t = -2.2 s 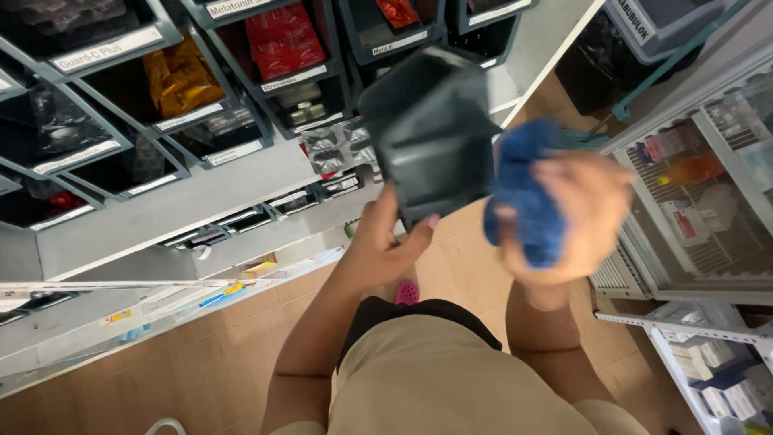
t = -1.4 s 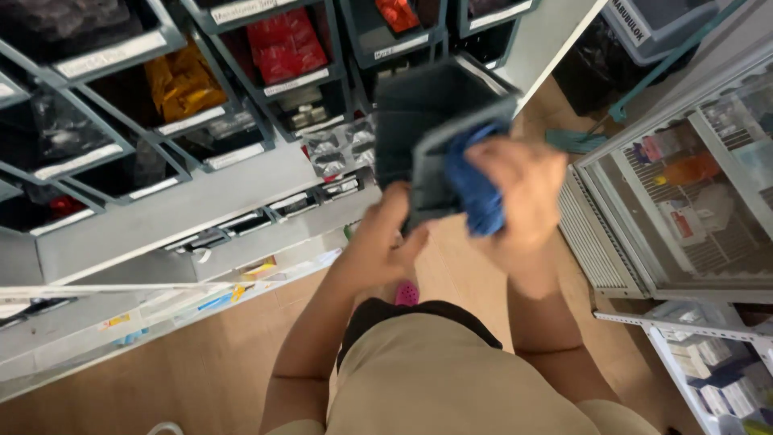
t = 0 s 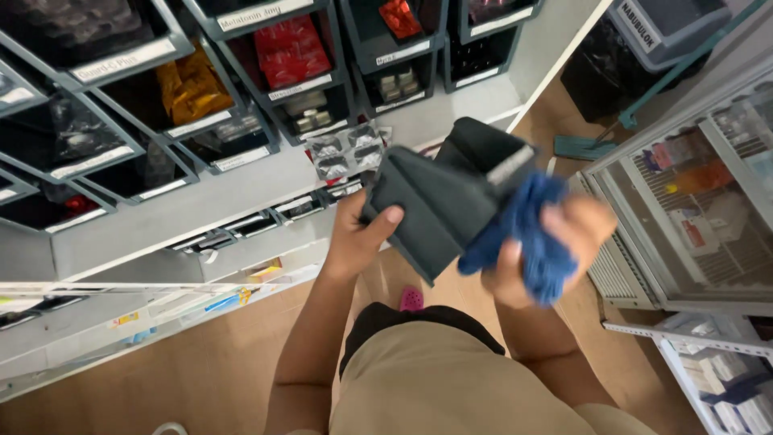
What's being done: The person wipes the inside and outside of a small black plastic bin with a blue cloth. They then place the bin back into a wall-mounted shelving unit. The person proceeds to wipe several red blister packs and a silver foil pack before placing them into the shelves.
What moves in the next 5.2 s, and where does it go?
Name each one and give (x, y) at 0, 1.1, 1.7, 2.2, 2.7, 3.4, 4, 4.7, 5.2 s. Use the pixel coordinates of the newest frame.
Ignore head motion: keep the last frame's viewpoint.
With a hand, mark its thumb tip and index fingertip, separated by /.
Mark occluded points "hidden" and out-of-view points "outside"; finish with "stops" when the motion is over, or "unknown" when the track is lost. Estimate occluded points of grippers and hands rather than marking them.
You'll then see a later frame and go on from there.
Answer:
small black plastic bin: (444, 193) (425, 125) (468, 12) outside outside (417, 6) (432, 12) stops
blue cloth: (529, 236) (501, 219) (483, 121) (459, 92) (456, 83) (480, 55) (491, 71) (481, 59) (490, 53)
left hand: (395, 214)/(392, 211) (371, 167)/(381, 153) (354, 149)/(331, 100) (378, 120)/(352, 42) (385, 98)/(350, 24) (365, 17)/outside (389, 29)/(364, 16) (378, 10)/outside (383, 6)/outside
right hand: (490, 235)/(537, 207) (472, 206)/(483, 183) (460, 90)/(483, 68) (434, 52)/(459, 27) (432, 48)/(453, 23) (440, 22)/outside (454, 40)/(473, 10) (449, 25)/outside (458, 13)/outside

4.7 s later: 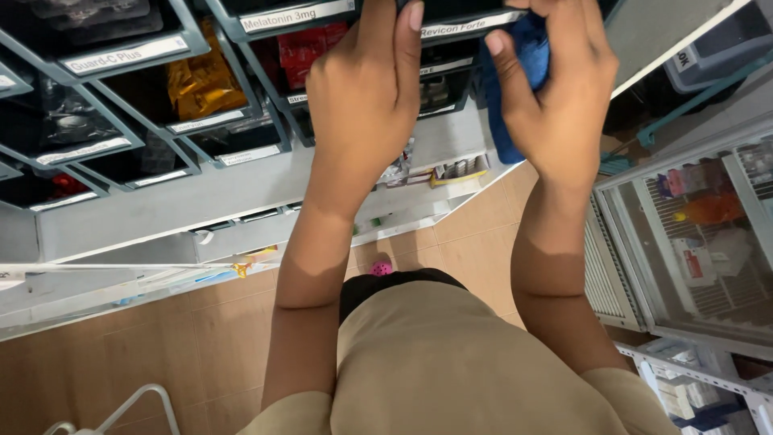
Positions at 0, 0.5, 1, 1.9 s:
small black plastic bin: (465, 16) (463, 17) (459, 16) (458, 1)
blue cloth: (517, 79) (526, 71) (530, 67) (522, 48)
left hand: (410, 12)/outside (417, 10)/outside (416, 10)/(415, 25) outside
right hand: (485, 35)/outside (496, 21)/outside (491, 21)/(531, 0) outside

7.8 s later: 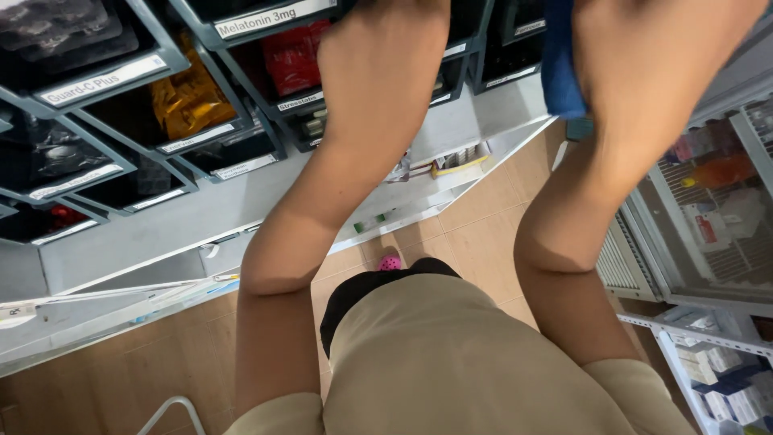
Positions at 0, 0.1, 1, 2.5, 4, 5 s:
blue cloth: hidden (563, 75) (459, 72) (443, 135) (385, 193) (396, 196)
red blister pack with silver back: (400, 168) (400, 168) (400, 168) (315, 167) (348, 196) (317, 172)
left hand: (400, 11)/(415, 21) (390, 13)/outside (318, 23)/outside (326, 168)/(325, 155) (322, 199)/(378, 166) (240, 188)/(320, 133)

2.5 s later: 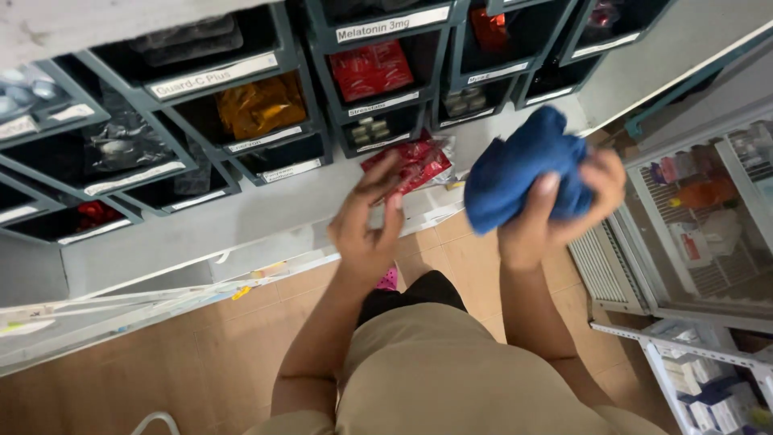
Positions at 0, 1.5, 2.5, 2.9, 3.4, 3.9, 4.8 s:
blue cloth: (522, 169) (456, 220) (472, 225) (480, 181) (451, 192) (458, 196) (517, 225)
red blister pack with silver back: (386, 191) (421, 222) (405, 199) (469, 243) stops
left hand: (396, 191)/(396, 179) (405, 226)/(449, 193) (324, 211)/(402, 159) (435, 306)/(498, 223) (484, 267)/(475, 203) (479, 268)/(469, 207) (448, 236)/(443, 245)
right hand: (547, 165)/(577, 166) (438, 226)/(452, 224) (496, 193)/(495, 179) (509, 203)/(493, 167) (512, 207)/(485, 185) (500, 228)/(491, 194) (509, 228)/(522, 208)

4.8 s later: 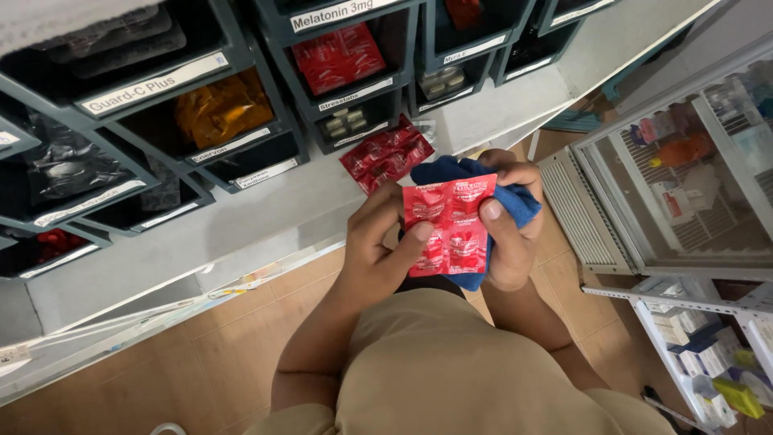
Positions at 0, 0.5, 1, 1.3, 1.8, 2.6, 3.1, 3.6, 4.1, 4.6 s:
blue cloth: (501, 203) (496, 247) (478, 166) (481, 201) (478, 214) (451, 232) (477, 194) (450, 250) (448, 225) (485, 207)
red blister pack with silver back: (448, 226) (425, 211) (430, 226) (419, 202) (421, 203) (415, 221) (451, 236) (394, 200) (416, 210) (408, 197)
left hand: (432, 222)/(427, 231) (410, 219)/(418, 207) (409, 241)/(423, 226) (396, 207)/(401, 176) (396, 208)/(397, 168) (440, 255)/(402, 144) (465, 279)/(457, 172) (440, 231)/(370, 126) (419, 218)/(438, 218) (395, 197)/(405, 195)
right hand: (493, 207)/(504, 184) (493, 302)/(529, 292) (490, 175)/(501, 131) (523, 184)/(484, 137) (504, 201)/(466, 152) (445, 245)/(434, 185) (463, 223)/(474, 190) (453, 245)/(454, 223) (424, 245)/(434, 235) (491, 191)/(505, 171)

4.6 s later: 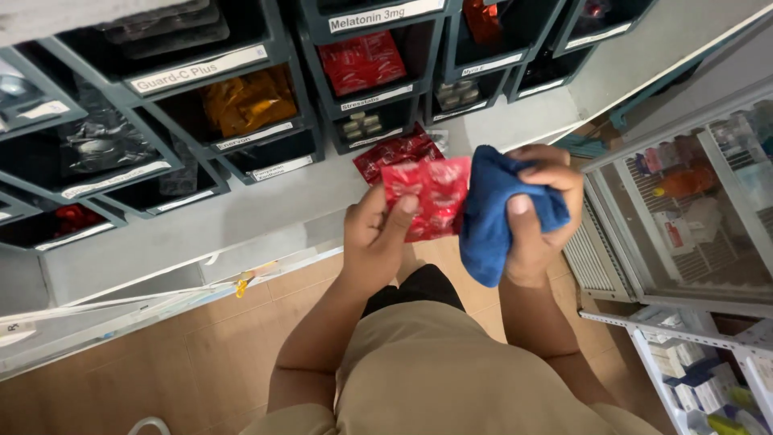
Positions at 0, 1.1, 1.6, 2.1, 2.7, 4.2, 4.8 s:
blue cloth: (501, 211) (508, 209) (533, 204) (617, 177) (716, 68) (578, 20) (549, 157)
red blister pack with silver back: (426, 198) (422, 183) (451, 161) (526, 144) (617, 13) outside (524, 10)
left hand: (414, 198)/(424, 196) (399, 190)/(411, 209) (430, 173)/(427, 118) (527, 187)/(530, 123) (645, 97)/(682, 70) outside (478, 187)/(452, 147)
right hand: (508, 196)/(522, 179) (520, 195)/(534, 183) (491, 230)/(488, 226) (579, 189)/(585, 191) (695, 51)/(733, 26) (547, 6)/outside (538, 165)/(591, 161)

